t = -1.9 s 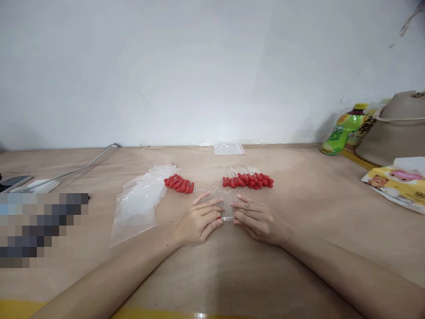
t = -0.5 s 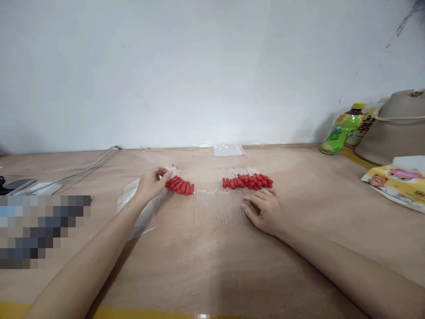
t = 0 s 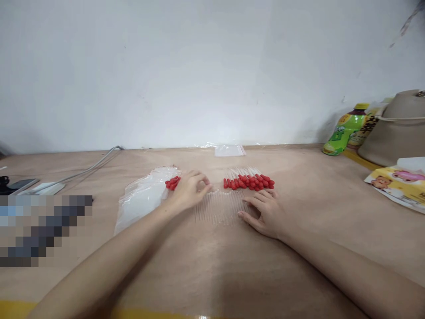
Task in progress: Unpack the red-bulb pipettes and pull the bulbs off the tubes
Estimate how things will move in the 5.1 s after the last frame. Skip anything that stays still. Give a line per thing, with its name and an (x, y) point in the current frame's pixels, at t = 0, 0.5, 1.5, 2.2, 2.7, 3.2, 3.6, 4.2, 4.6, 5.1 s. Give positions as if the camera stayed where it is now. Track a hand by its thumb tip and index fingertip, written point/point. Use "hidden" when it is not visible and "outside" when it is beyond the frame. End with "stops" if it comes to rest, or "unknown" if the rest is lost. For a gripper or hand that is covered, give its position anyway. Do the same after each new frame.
red-bulb glass pipette: hidden (227, 180) (225, 209) (227, 219) (229, 222) (229, 223) (184, 177) (169, 176) hidden hidden
left hand: (211, 185)/(208, 185) (237, 184)/(230, 186) (212, 213)/(213, 206) (224, 222)/(229, 218) (224, 223)/(227, 221) (219, 221)/(223, 219) (184, 182)/(188, 177) (169, 173)/(168, 177) (181, 168)/(180, 170) (250, 175)/(238, 182)
right hand: (241, 212)/(243, 203) (242, 212)/(242, 200) (237, 210)/(233, 206) (232, 220)/(228, 222) (236, 224)/(232, 223) (245, 224)/(238, 222) (255, 201)/(251, 196) (252, 204)/(248, 204) (251, 199)/(247, 197) (254, 197)/(250, 194)

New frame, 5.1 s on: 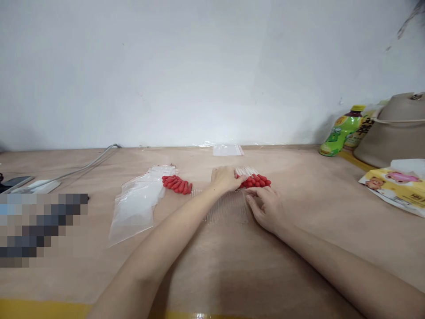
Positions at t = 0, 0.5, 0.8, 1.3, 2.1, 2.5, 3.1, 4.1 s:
red-bulb glass pipette: (235, 176) (214, 175) (218, 199) (224, 212) (226, 218) (226, 219) (165, 165) hidden
left hand: (248, 175)/(236, 182) (219, 175)/(214, 184) (207, 206)/(203, 206) (218, 216)/(217, 204) (223, 221)/(227, 217) (222, 221)/(223, 221) (168, 169)/(170, 167) (218, 185)/(211, 185)
right hand: (250, 197)/(247, 193) (250, 197)/(247, 186) (241, 206)/(242, 181) (236, 213)/(233, 210) (233, 222)/(228, 221) (236, 224)/(230, 221) (244, 201)/(239, 196) (232, 217)/(233, 201)

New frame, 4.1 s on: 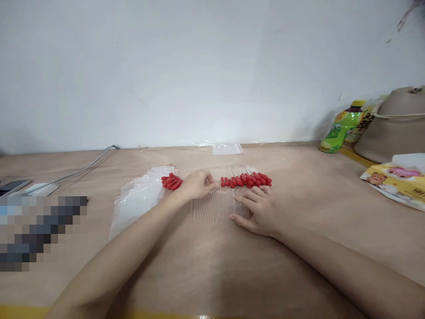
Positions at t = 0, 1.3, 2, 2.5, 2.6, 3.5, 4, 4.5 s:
red-bulb glass pipette: (222, 178) (216, 196) (222, 207) (224, 209) (224, 210) (225, 214) (226, 217) (225, 219)
left hand: (218, 184)/(211, 185) (205, 203)/(206, 200) (216, 211)/(217, 205) (221, 213)/(223, 208) (222, 214)/(224, 209) (222, 215)/(223, 216) (221, 217)/(222, 220) (219, 218)/(220, 224)
right hand: (233, 216)/(234, 200) (246, 194)/(241, 188) (236, 208)/(231, 206) (232, 214)/(227, 209) (232, 212)/(227, 209) (234, 218)/(228, 217) (237, 220)/(228, 218) (239, 223)/(230, 220)

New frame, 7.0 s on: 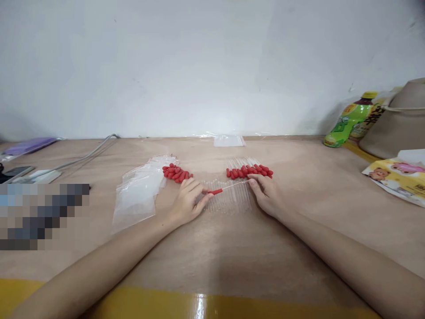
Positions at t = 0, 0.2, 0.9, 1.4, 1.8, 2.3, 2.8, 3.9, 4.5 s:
red-bulb glass pipette: (226, 189) (226, 190) (227, 201) (227, 205) (226, 207) (179, 162) (167, 163) hidden hidden
red-bulb glass pipette: hidden hidden hidden hidden hidden hidden hidden (227, 171) (222, 182)
left hand: (212, 193)/(211, 193) (211, 196)/(209, 196) (222, 203)/(227, 198) (222, 208)/(227, 205) (218, 207)/(223, 207) (180, 167)/(183, 161) (170, 164)/(164, 161) (233, 177)/(225, 177) (206, 193)/(208, 190)
right hand: (253, 181)/(247, 177) (253, 185)/(243, 180) (234, 204)/(229, 198) (235, 207)/(229, 210) (239, 209)/(230, 206) (250, 187)/(245, 185) (237, 198)/(239, 192) (249, 182)/(251, 192) (241, 196)/(244, 171)

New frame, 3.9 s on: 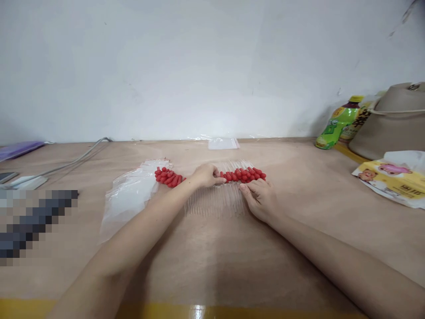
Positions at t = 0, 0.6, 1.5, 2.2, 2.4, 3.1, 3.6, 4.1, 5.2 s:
red-bulb glass pipette: (221, 175) (215, 186) (221, 207) (220, 214) (220, 216) (195, 189) (158, 162) (159, 166) hidden
left hand: (227, 180)/(219, 181) (199, 197)/(201, 195) (217, 211)/(222, 205) (217, 217)/(221, 213) (215, 218)/(219, 215) (193, 191)/(197, 186) (159, 164)/(156, 160) (164, 165)/(162, 166) (225, 170)/(221, 176)
right hand: (243, 186)/(244, 196) (234, 200)/(236, 175) (226, 211)/(222, 206) (227, 218)/(221, 215) (228, 219)/(222, 214) (245, 193)/(239, 187) (238, 196)/(236, 193) (233, 201)/(235, 195) (242, 189)/(240, 186)

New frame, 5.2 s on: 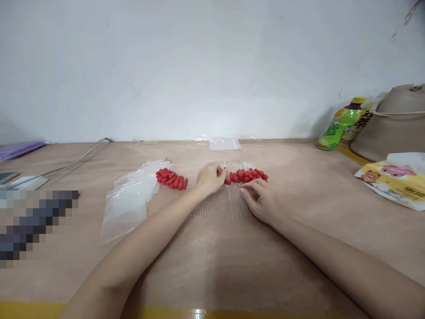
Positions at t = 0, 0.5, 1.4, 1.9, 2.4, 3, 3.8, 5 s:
red-bulb glass pipette: (224, 169) (218, 202) (221, 214) (221, 219) (199, 199) (170, 175) hidden hidden
red-bulb glass pipette: hidden (221, 177) (221, 177) (221, 177) (221, 177) (221, 177) (222, 178) (217, 212)
left hand: (227, 170)/(223, 177) (201, 207)/(202, 204) (218, 219)/(221, 214) (215, 222)/(218, 220) (196, 202)/(200, 198) (176, 176)/(174, 175) (224, 177)/(226, 179) (213, 217)/(215, 210)
right hand: (244, 190)/(241, 187) (236, 207)/(231, 187) (226, 219)/(220, 215) (230, 222)/(224, 220) (239, 204)/(234, 198) (239, 194)/(236, 195) (235, 198)/(236, 199) (228, 214)/(224, 209)

